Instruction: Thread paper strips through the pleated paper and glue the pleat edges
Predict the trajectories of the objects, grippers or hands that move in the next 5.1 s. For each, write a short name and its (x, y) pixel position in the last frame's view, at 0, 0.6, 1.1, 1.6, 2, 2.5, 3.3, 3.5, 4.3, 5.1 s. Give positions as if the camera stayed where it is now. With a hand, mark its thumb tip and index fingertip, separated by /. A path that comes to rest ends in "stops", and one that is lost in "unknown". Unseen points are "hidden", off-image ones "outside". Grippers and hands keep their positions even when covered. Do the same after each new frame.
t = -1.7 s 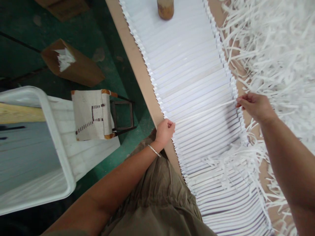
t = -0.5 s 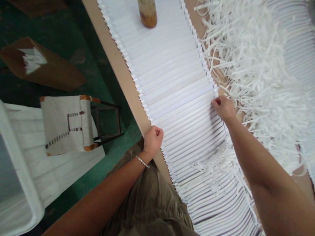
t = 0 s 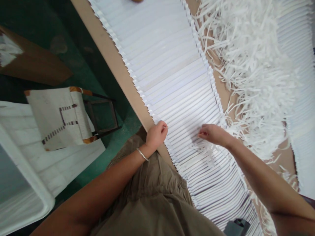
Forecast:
white paper strip: hidden (188, 138) (179, 123) (184, 104) (186, 96) (184, 95) (181, 96) (181, 98) hidden hidden
white paper strip: hidden hidden hidden hidden hidden hidden hidden hidden (177, 128) (167, 126)
left hand: (166, 128)/(166, 129) (186, 140)/(187, 145) (152, 125)/(150, 129) (153, 116)/(153, 118) (156, 113)/(156, 116) (155, 112)/(155, 115) (155, 112)/(155, 114) (153, 114)/(153, 111) (151, 118)/(151, 125) (162, 125)/(166, 123)
right hand: (198, 135)/(201, 138) (189, 140)/(190, 142) (202, 122)/(202, 124) unknown

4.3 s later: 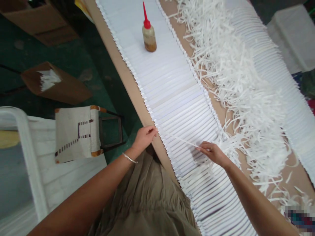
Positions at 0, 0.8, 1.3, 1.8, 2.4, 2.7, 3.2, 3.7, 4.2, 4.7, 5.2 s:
white paper strip: (180, 139) (171, 135) (178, 124) (186, 110) (183, 108) (182, 108) (182, 112) hidden hidden hidden hidden
white paper strip: hidden hidden hidden hidden hidden hidden hidden hidden (183, 140) (176, 133) (178, 118)
left hand: (157, 130)/(157, 136) (167, 136)/(170, 134) (155, 127)/(154, 129) (159, 123)/(159, 125) (159, 122)/(159, 124) (159, 122)/(159, 124) (158, 122)/(157, 123) (179, 143)/(180, 144) (184, 140)/(182, 143) (173, 134)/(169, 138) (150, 128)/(146, 132)
right hand: (198, 149)/(202, 156) (174, 134)/(178, 139) (197, 123)/(200, 126) unknown

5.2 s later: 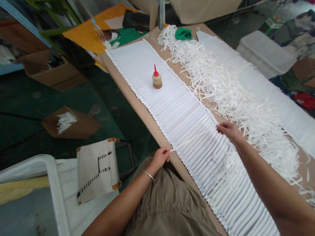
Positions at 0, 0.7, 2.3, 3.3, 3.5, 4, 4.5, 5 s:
white paper strip: (194, 138) (201, 131) (190, 124) hidden hidden hidden hidden hidden
white paper strip: hidden hidden hidden hidden hidden (200, 149) (192, 138) (190, 127)
left hand: (172, 151)/(169, 155) (190, 140)/(190, 143) (174, 139)/(174, 142) (174, 142)/(172, 145) (178, 148)/(177, 149) (200, 148)/(199, 152) (180, 145)/(180, 147) (172, 139)/(173, 142)

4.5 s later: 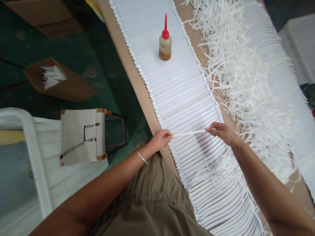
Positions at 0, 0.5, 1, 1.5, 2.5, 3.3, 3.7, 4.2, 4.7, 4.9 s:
white paper strip: (190, 133) (190, 119) (191, 113) (190, 112) (190, 113) hidden hidden hidden hidden hidden
white paper strip: hidden hidden hidden hidden hidden hidden (180, 134) (187, 120) (191, 110) (190, 109)
left hand: (173, 137)/(172, 139) (166, 128)/(166, 131) (166, 125)/(165, 128) (166, 125)/(166, 128) (166, 124)/(164, 127) (186, 150)/(189, 148) (167, 134)/(167, 137) (164, 126)/(163, 129) (166, 121)/(166, 124) (166, 121)/(166, 123)
right hand: (205, 130)/(209, 133) (211, 112)/(215, 115) (213, 103)/(215, 105) unknown

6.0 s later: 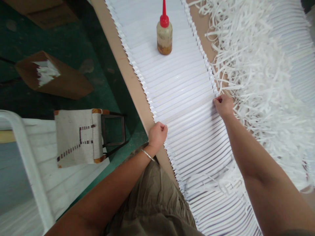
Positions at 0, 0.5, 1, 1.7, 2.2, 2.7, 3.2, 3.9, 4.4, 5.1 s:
white paper strip: hidden hidden (195, 159) (184, 132) (193, 115) (191, 110) (190, 110) (188, 111) hidden hidden
bunch of white paper strips: hidden hidden hidden hidden hidden hidden hidden hidden (256, 164) (212, 148)
left hand: (165, 127)/(165, 131) (164, 136)/(164, 136) (193, 160)/(187, 168) (159, 138)/(160, 138) (162, 126)/(163, 129) (162, 124)/(162, 127) (162, 124)/(162, 127) (162, 124)/(162, 127) (153, 129)/(152, 129) (132, 149)/(132, 146)
right hand: (215, 101)/(216, 102) (204, 171)/(207, 169) (192, 162)/(191, 158) (207, 128)/(211, 131) (220, 107)/(222, 109) (218, 99)/(220, 100) (216, 96)/(217, 98) (213, 97)/(215, 97) (254, 164)/(256, 161) (228, 149)/(229, 141)

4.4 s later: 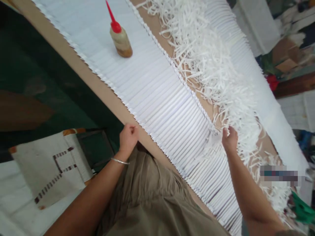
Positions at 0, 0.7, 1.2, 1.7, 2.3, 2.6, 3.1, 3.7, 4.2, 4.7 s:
bunch of white paper strips: (226, 130) (193, 129) (197, 127) stops
white paper strip: hidden hidden hidden (168, 135) (165, 110) (166, 104) (165, 98) (163, 99) stops
left hand: (138, 129)/(137, 129) (123, 150)/(122, 148) (137, 150)/(138, 149) (159, 139)/(159, 144) (142, 124)/(142, 128) (143, 121)/(144, 124) (142, 117)/(143, 120) stops
right hand: (224, 129)/(226, 127) (202, 124)/(202, 118) (184, 133)/(183, 135) (178, 133)/(178, 135) (185, 99)/(189, 103) (184, 89)/(188, 92) (183, 82)/(186, 84) (182, 82)/(184, 83) (180, 83)/(181, 84) (180, 83)/(181, 83)

